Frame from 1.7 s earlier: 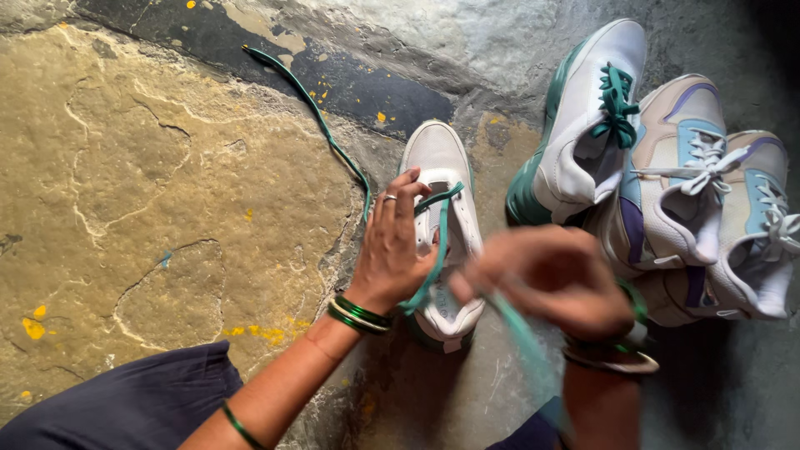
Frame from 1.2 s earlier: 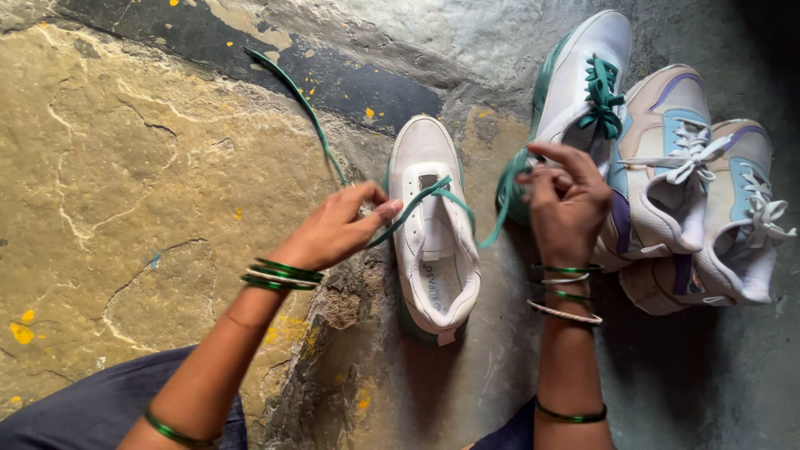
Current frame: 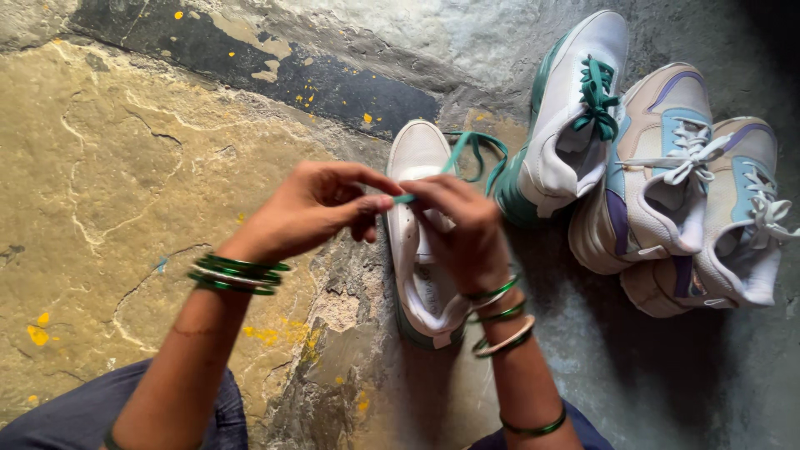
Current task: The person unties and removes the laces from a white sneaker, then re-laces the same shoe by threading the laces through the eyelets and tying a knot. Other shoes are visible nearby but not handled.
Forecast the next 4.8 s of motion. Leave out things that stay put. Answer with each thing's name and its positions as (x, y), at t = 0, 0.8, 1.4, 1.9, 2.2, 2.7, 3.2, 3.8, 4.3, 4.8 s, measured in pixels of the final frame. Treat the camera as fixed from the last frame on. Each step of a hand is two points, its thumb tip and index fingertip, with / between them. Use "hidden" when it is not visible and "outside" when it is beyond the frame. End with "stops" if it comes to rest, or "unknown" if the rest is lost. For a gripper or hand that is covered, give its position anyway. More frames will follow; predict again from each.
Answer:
white sneaker with green sole: (422, 234) (422, 234) (422, 234) (437, 252) (440, 254) (436, 254) (439, 253) (438, 253) (428, 247) (429, 254)
teal shoelace: (452, 162) (442, 159) (497, 152) (498, 150) (499, 152) (496, 155) (495, 155) (483, 150) (470, 155) (548, 255)
left hand: (380, 205)/(393, 198) (366, 182)/(365, 184) (426, 235)/(384, 168) (420, 253)/(414, 191) (426, 247)/(413, 200) (424, 245)/(418, 196) (424, 245)/(418, 195) (414, 240)/(412, 194) (398, 233)/(402, 193) (400, 229)/(398, 190)
right hand: (406, 202)/(402, 169) (447, 202)/(461, 129) (429, 180)/(426, 165) (443, 201)/(432, 184) (439, 206)/(431, 189) (441, 203)/(434, 201) (434, 206)/(428, 195) (434, 227)/(441, 217) (426, 242)/(428, 238) outside

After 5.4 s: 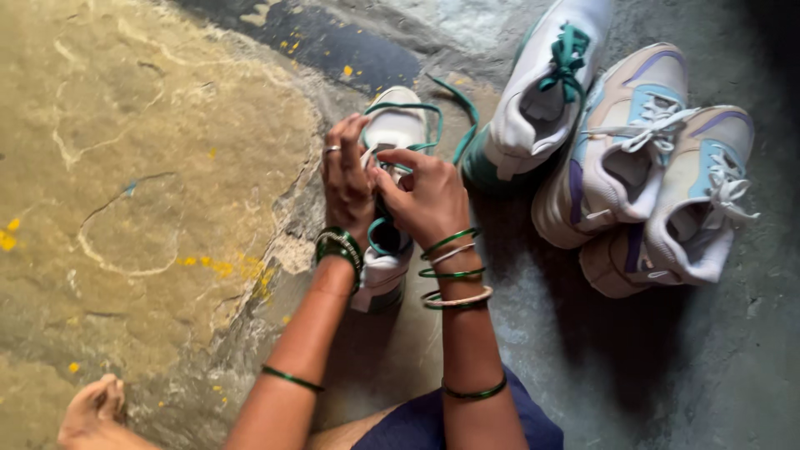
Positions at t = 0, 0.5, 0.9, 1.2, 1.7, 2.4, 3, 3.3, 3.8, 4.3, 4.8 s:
white sneaker with green sole: (390, 200) (389, 195) (392, 191) (388, 147) (367, 123) (375, 130) (383, 137) (381, 137) (380, 132) (375, 123) (338, 98)
teal shoelace: (406, 150) (409, 149) (410, 144) (406, 102) (411, 82) (415, 80) (345, 61) (388, 93) (350, 113) (368, 102) (328, 99)
left hand: (367, 158)/(361, 118) (375, 152)/(371, 111) (373, 149)/(367, 115) (376, 123)/(360, 84) (361, 88)/(355, 70) (366, 94)/(357, 83) (365, 104)/(367, 84) (364, 105)/(352, 64) (352, 105)/(348, 81) (355, 90)/(345, 80) (301, 80)/(297, 74)
right hand: (380, 175)/(386, 158) (378, 193)/(379, 174) (374, 180)/(385, 163) (379, 137)/(391, 147) (371, 120)/(390, 99) (373, 125)/(389, 129) (334, 172)/(338, 187) (387, 106)/(408, 90) (344, 165)/(357, 164) (365, 147)/(374, 134) (343, 141)/(348, 151)

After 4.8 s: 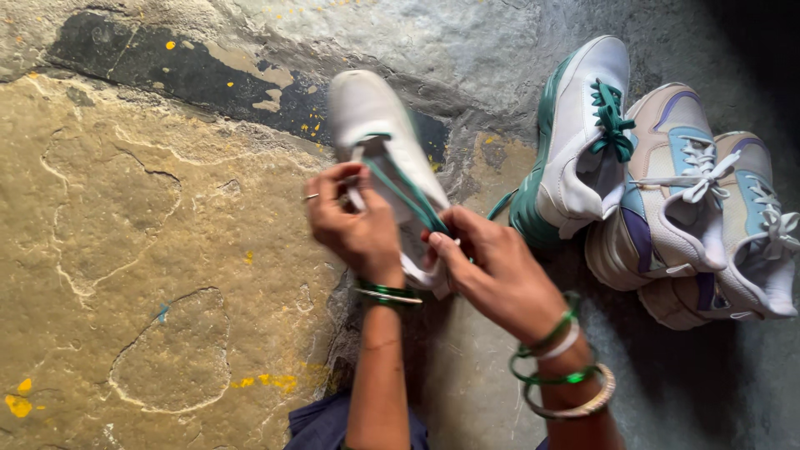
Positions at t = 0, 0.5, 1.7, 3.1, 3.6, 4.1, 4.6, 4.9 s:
white sneaker with green sole: (390, 181) (345, 194) (219, 168) (219, 168) (225, 154) (366, 129) (361, 129) (373, 142)
teal shoelace: (406, 198) (441, 223) (298, 188) (302, 189) (334, 183) (425, 166) (410, 195) (418, 200)
left hand: (359, 173)/(358, 169) (410, 201)/(428, 165) (372, 194)/(378, 169) (390, 193)/(399, 170) (296, 179)/(238, 188) (416, 174)/(382, 162) (394, 160)/(389, 162) (361, 162)/(382, 177)
right hand: (435, 242)/(433, 247) (512, 244)/(494, 244) (447, 262)/(440, 266) (470, 263)/(460, 256) (482, 260)/(481, 265) (482, 234)/(492, 203) (427, 222)/(415, 222) (430, 230)/(418, 229)

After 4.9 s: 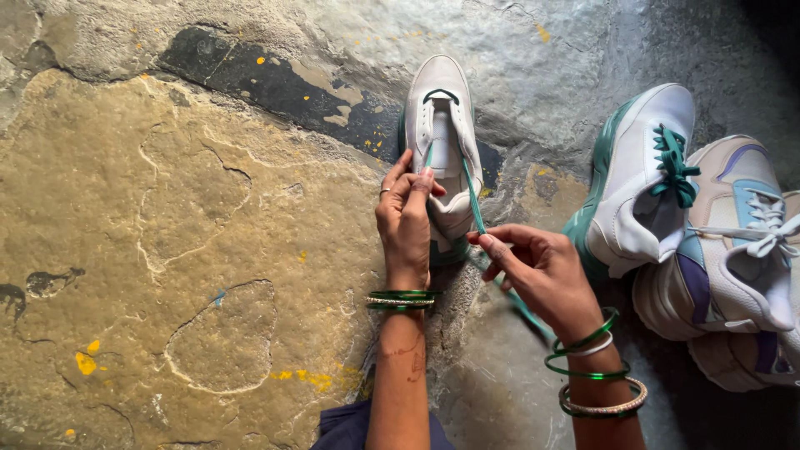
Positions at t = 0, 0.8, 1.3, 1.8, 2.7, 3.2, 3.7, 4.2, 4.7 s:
teal shoelace: (475, 210) (469, 187) (481, 202) (472, 246) (461, 210) (457, 257) (471, 257) (471, 288) (480, 205)
left hand: (427, 173)/(443, 189) (422, 187)/(432, 203) (440, 228)/(449, 241) (489, 304)/(477, 319) (461, 213)/(479, 225) (458, 224)/(462, 234) (483, 274)/(472, 283) (463, 274)/(452, 278) (463, 291)/(450, 300)
right hand: (484, 239)/(472, 238) (466, 232)/(472, 218) (497, 238)/(484, 239) (482, 256)/(472, 250) (475, 289)/(450, 293) (474, 331)/(453, 326) (521, 336)/(518, 329) (567, 359)/(568, 351) (578, 354)/(582, 349)

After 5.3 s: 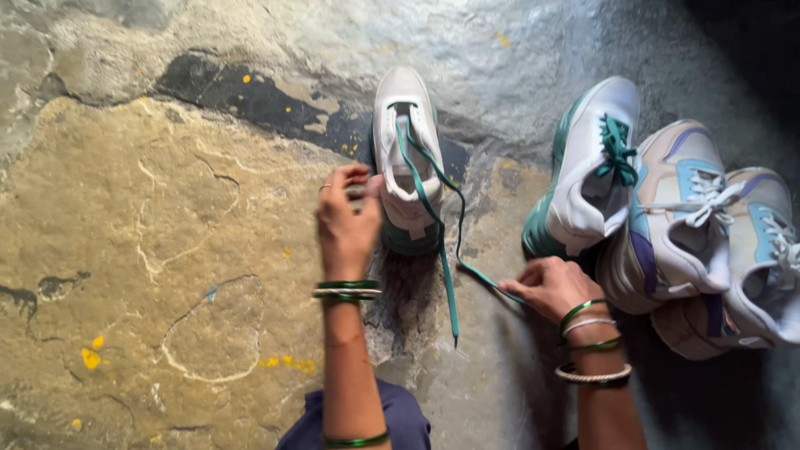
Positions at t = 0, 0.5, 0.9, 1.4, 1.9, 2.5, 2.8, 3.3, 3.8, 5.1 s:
white sneaker with green sole: (408, 160) (407, 179) (428, 218) (426, 227) (426, 227) (419, 225) stops
teal shoelace: (438, 206) (449, 220) (449, 220) (450, 238) (458, 248) (450, 238) (441, 235) (435, 232) (433, 221) (457, 261)
left hand: (385, 183)/(374, 184) (449, 234)/(422, 230) (396, 182)/(393, 177) (408, 183)/(402, 176) (401, 177)/(396, 175) (414, 177)/(409, 167) (412, 175)/(403, 174) (389, 167)/(382, 171) (409, 181)/(385, 156) (393, 192)/(403, 187)
right hand: (505, 287)/(524, 285) (467, 238)/(475, 198) (449, 236)/(449, 207) (463, 222)/(456, 206) (499, 216)/(489, 205) (471, 259)/(467, 257) (467, 251)/(460, 249) (455, 244)/(456, 239) (434, 254)/(440, 244) (464, 318)/(471, 314)

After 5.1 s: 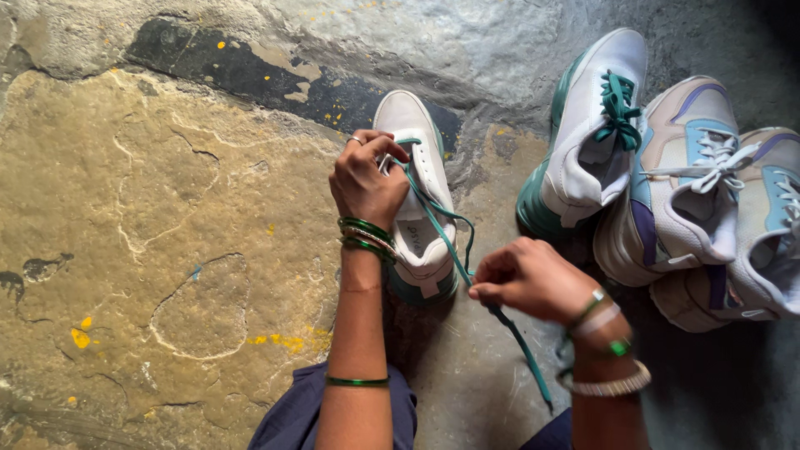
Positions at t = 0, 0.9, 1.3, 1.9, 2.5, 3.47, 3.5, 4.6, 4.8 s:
white sneaker with green sole: (416, 198) (414, 199) (414, 192) (414, 167) (416, 160) stops
teal shoelace: (448, 238) (430, 224) (416, 235) (415, 215) (477, 252) (486, 218) (484, 217) (530, 269) (523, 274)
left hand: (389, 162)/(400, 156) (397, 171)/(406, 157) (405, 174)/(409, 151) (413, 151)/(419, 142) (484, 215)/(493, 203) (593, 286)/(587, 276) (588, 285)/(583, 277) (562, 303)/(571, 306) (552, 304)/(565, 307)
right hand: (465, 293)/(473, 289) (435, 249)/(439, 250) (417, 289)/(425, 294) (418, 248)/(418, 246) (488, 230)/(469, 216) (640, 304)/(631, 295) (647, 306)/(638, 297) (555, 191)/(542, 172) (455, 182)/(460, 150)

